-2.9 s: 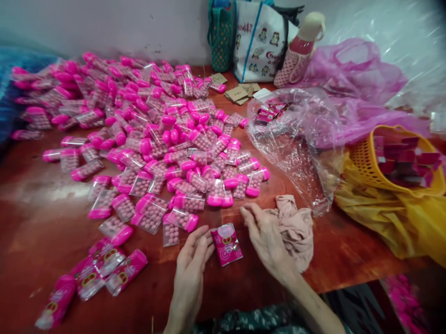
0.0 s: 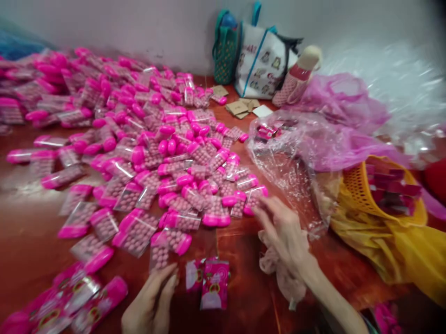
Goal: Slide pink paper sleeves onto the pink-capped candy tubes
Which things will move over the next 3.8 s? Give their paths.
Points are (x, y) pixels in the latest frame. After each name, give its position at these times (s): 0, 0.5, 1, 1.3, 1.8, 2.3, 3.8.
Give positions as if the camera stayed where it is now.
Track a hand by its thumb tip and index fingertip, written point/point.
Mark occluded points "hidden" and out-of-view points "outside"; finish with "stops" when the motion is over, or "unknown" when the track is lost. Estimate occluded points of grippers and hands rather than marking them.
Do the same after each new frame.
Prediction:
stack of pink sleeves: (215, 284) (210, 290) (214, 271) (214, 267) (218, 265) (221, 259) (222, 263)
crumpled beige cloth: (284, 266) (284, 266) (284, 266) (284, 266) (284, 266) (283, 259) (291, 254)
left hand: (173, 284)/(173, 269) (187, 276)/(193, 269) (189, 282)/(188, 271) (186, 280)/(179, 269) (205, 276)/(209, 265) (233, 279)/(241, 263) (213, 269)/(215, 263)
right hand: (257, 212)/(255, 199) (218, 311)/(212, 260) (217, 283)/(215, 242) (212, 281)/(215, 240) (216, 279)/(216, 239) (287, 266)/(297, 241) (235, 256)/(233, 260)

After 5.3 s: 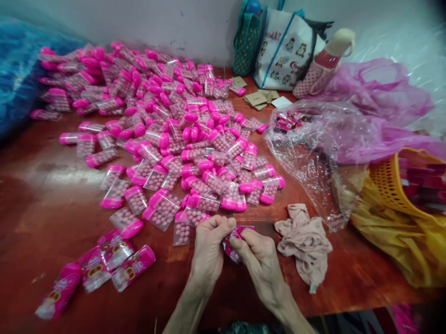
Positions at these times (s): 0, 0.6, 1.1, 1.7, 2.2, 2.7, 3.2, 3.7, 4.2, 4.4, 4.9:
pink printed sleeve: (233, 241) (232, 238) (229, 232) (220, 228) (210, 224) (209, 213) (209, 205) (203, 206) (214, 207) (212, 209) (221, 197)
pink-capped candy tube: (250, 186) (250, 186) (250, 186) (250, 186) (246, 181) (267, 198) (262, 199) (232, 216) (242, 230) (237, 229) (243, 223)
left hand: (235, 220)/(230, 232) (225, 221)/(221, 234) (218, 222)/(215, 221) (227, 232)/(229, 230) (205, 209)/(203, 208) (208, 199)/(203, 197) (203, 195)/(202, 192) (204, 202)/(205, 191) (209, 208)/(215, 192) (211, 208)/(215, 196) (228, 209)/(227, 198)
right hand: (234, 238)/(239, 258) (238, 236)/(237, 242) (240, 231)/(236, 244) (235, 233)/(230, 243) (247, 185)/(238, 174) (274, 209)/(263, 192) (261, 208)/(256, 208) (231, 218)/(229, 220) (230, 237)/(229, 218) (228, 234)/(225, 218) (231, 224)/(231, 208)

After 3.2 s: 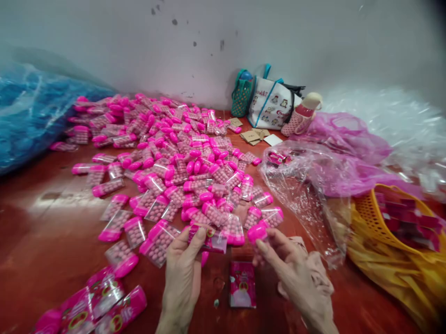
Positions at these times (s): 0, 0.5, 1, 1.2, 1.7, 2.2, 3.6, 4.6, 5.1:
pink printed sleeve: (210, 239) (206, 242) (215, 242) (213, 246) (222, 232) (224, 228) (204, 221) (204, 224) (204, 227)
pink-capped candy tube: (259, 233) (231, 250) (240, 266) (236, 264) (241, 258) (241, 258) (219, 242) (215, 245) (213, 248)
left hand: (206, 229)/(204, 226) (206, 237)/(207, 226) (210, 243)/(216, 226) (213, 243)/(216, 230) (228, 244)/(227, 233) (230, 244)/(231, 247) (211, 236)/(214, 238) (206, 233)/(216, 238) (206, 231)/(214, 240)
right hand: (259, 243)/(255, 243) (231, 254)/(228, 256) (230, 275)/(229, 253) (228, 272)/(225, 253) (231, 261)/(231, 243) (232, 258)/(240, 232) (224, 258)/(221, 250) (218, 254)/(212, 258) (213, 259)/(207, 257)

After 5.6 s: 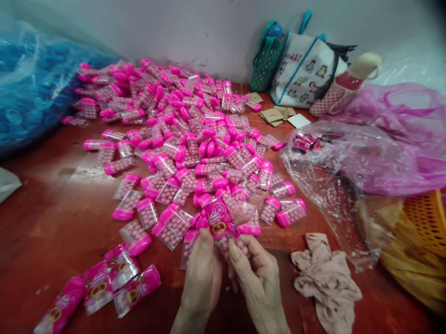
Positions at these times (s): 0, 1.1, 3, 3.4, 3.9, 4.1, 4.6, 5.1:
stack of pink sleeves: (257, 291) (257, 291) (256, 275) (259, 271) (260, 273) (255, 278) stops
pink printed sleeve: (220, 220) (210, 229) (117, 288) stops
pink-capped candy tube: (229, 238) (219, 251) (117, 288) stops
pink printed sleeve: hidden hidden hidden (264, 262) (279, 265) (264, 262) (256, 259) (240, 255)
right hand: (231, 247)/(228, 257) (220, 272)/(214, 257) (258, 273)/(268, 256) (266, 266)/(271, 283) (291, 272)/(281, 262) (276, 274)/(268, 277) (256, 269)/(259, 291) (253, 261)/(251, 281)

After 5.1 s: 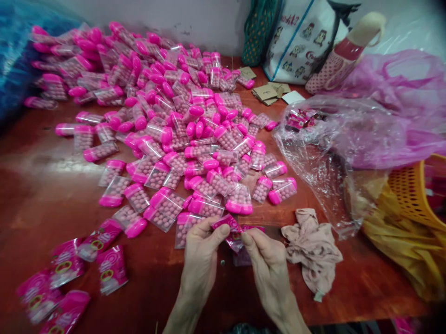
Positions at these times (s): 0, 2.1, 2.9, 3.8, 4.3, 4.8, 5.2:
pink printed sleeve: (230, 231) (167, 234) (181, 219) (190, 214) (194, 221) (194, 222) (205, 218)
pink-capped candy tube: hidden hidden (207, 229) (219, 226) (248, 204) stops
left hand: (231, 225)/(227, 221) (153, 216)/(151, 219) (165, 210)/(165, 212) (189, 208)/(187, 200) (187, 212)/(190, 200) (185, 211)/(195, 199) (192, 217)/(192, 215)
right hand: (243, 236)/(241, 253) (222, 222)/(225, 205) (209, 229)/(215, 236) (221, 228)/(220, 224) (218, 231)/(214, 217) (211, 230)/(204, 218) (230, 220)/(213, 207)

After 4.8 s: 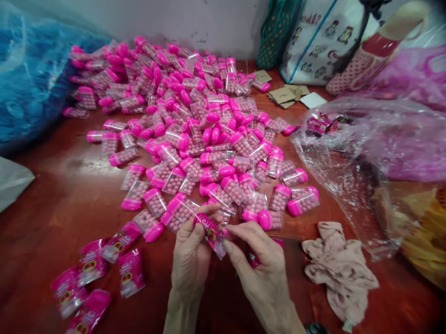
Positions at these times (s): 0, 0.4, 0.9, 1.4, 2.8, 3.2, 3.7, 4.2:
pink printed sleeve: (212, 233) (224, 229) (216, 229) (207, 222) (216, 221) (216, 221) (217, 220) (225, 220)
pink-capped candy tube: (270, 220) (270, 220) (270, 220) (274, 221) (247, 237) (247, 237) (243, 238) (249, 246)
left hand: (202, 220)/(212, 207) (210, 227)/(209, 225) (202, 223)/(198, 220) (193, 217)/(190, 216) (208, 216)/(205, 213) (208, 216)/(206, 213) (217, 218)/(207, 208) (226, 227)/(227, 217)
right hand: (230, 242)/(223, 229) (249, 232)/(232, 218) (250, 228)/(245, 207) (268, 219)/(268, 209) (232, 239)/(243, 216) (233, 239)/(245, 215) (228, 241)/(231, 224) (225, 252)/(238, 239)

